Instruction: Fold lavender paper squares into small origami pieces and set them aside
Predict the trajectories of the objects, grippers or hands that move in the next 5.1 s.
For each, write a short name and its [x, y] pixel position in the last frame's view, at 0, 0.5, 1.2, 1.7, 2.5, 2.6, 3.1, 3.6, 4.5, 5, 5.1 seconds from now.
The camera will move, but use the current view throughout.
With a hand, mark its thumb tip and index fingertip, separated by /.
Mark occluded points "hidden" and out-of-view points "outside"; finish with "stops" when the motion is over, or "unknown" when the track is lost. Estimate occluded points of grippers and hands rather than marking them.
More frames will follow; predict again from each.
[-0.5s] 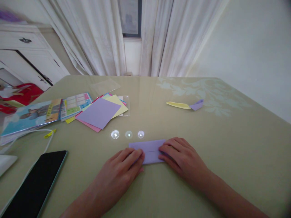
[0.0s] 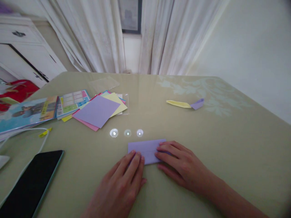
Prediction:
left hand: [143, 177]/[145, 159] [153, 189]/[146, 164] [156, 190]/[148, 162] [153, 187]/[148, 161] [151, 188]/[150, 161] [150, 188]/[150, 161] [150, 190]/[150, 162] [136, 202]/[139, 167] [135, 181]/[143, 156] [137, 150]/[143, 138] [137, 145]/[142, 135]
right hand: [160, 164]/[155, 158] [161, 161]/[156, 158] [162, 161]/[156, 158] [163, 161]/[156, 156] [166, 160]/[163, 156] [170, 156]/[165, 155] [147, 195]/[149, 161] [167, 194]/[160, 164] [156, 180]/[155, 158] [170, 142]/[168, 142] [167, 136]/[164, 135]

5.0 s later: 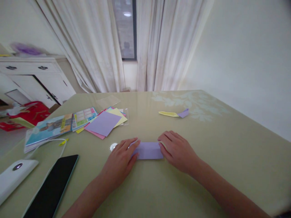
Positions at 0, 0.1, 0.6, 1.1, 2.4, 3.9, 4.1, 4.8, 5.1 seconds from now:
lavender origami paper: [147, 151] [147, 151] [143, 157] [144, 153] [147, 152] stops
left hand: [135, 153]/[140, 143] [136, 150]/[139, 141] [132, 149]/[136, 149] [128, 151]/[133, 147] [144, 170]/[144, 163] [143, 178]/[147, 174] [143, 180]/[148, 176] [143, 181]/[152, 176] [144, 184]/[151, 178]
right hand: [161, 144]/[160, 145] [158, 140]/[156, 139] [151, 160]/[150, 153] [154, 157]/[154, 159] [151, 175]/[147, 172] [152, 167]/[151, 166] [152, 167]/[152, 166] [158, 168]/[153, 167] [156, 169]/[151, 166]

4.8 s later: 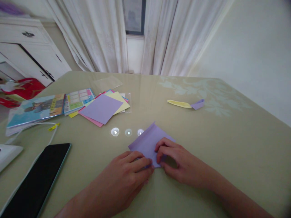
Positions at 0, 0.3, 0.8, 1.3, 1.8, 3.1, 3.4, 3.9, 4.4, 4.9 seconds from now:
left hand: [146, 178]/[156, 173] [147, 182]/[155, 175] [140, 179]/[157, 173] [137, 177]/[154, 173] [142, 173]/[152, 171] [142, 181]/[151, 174] [140, 170]/[143, 170] [141, 160]/[142, 162] [147, 165]/[151, 161] [152, 174]/[157, 168]
right hand: [163, 165]/[158, 164] [161, 166]/[156, 163] [162, 165]/[157, 161] [163, 166]/[156, 161] [160, 162]/[154, 162] [160, 165]/[153, 167] [163, 168]/[156, 161] [168, 173]/[156, 158] [168, 177]/[156, 161] [161, 165]/[162, 166]

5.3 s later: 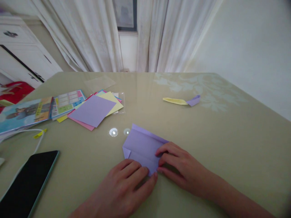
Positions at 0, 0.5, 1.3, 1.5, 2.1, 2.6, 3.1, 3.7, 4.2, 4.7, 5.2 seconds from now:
left hand: [148, 186]/[155, 178] [147, 182]/[154, 172] [149, 185]/[154, 172] [149, 185]/[154, 171] [149, 185]/[154, 172] [146, 185]/[154, 172] [145, 184]/[154, 171] [146, 185]/[154, 170] [145, 184]/[154, 167] [145, 183]/[154, 169] [145, 182]/[152, 171]
right hand: [159, 169]/[161, 170] [163, 168]/[161, 171] [165, 171]/[158, 169] [166, 171]/[158, 168] [166, 170]/[157, 168] [167, 174]/[159, 172] [167, 174]/[158, 171] [166, 172]/[157, 168] [166, 173]/[159, 171] stops

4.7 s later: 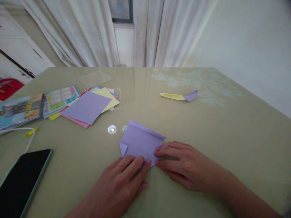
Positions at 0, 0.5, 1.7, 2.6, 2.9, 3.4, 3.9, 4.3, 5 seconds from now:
lavender origami paper: [141, 144] [141, 144] [142, 144] [142, 144] [142, 144] [141, 144] [142, 145] [142, 144] [136, 139]
left hand: [142, 178]/[151, 164] [142, 178]/[149, 166] [145, 162]/[147, 166] [146, 172]/[152, 164] [147, 186]/[155, 173] [145, 190]/[156, 173] [146, 195]/[157, 177] [149, 188]/[152, 172] [146, 163]/[148, 151]
right hand: [164, 169]/[157, 168] [164, 170]/[156, 168] [162, 168]/[154, 166] [162, 171]/[155, 167] [162, 170]/[157, 169] [163, 171]/[155, 167] [161, 171]/[157, 168] [160, 171]/[155, 167] [160, 164]/[152, 160]

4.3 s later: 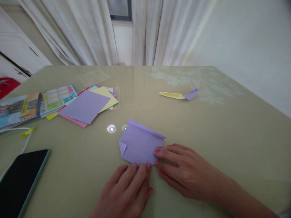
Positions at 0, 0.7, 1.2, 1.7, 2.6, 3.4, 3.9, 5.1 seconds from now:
lavender origami paper: [141, 144] [135, 139] [140, 143] stops
left hand: [148, 187]/[151, 171] [145, 163]/[148, 150] [143, 168]/[147, 166] [146, 183]/[146, 175] [146, 180]/[147, 174] [147, 181]/[148, 174] [143, 180]/[149, 169] [147, 185]/[152, 170]
right hand: [159, 170]/[155, 166] [159, 163]/[152, 159] [154, 165]/[153, 166] [151, 158]/[152, 158] [153, 161]/[151, 164] [154, 157]/[154, 158] [153, 156]/[155, 158] [156, 156]/[151, 154]

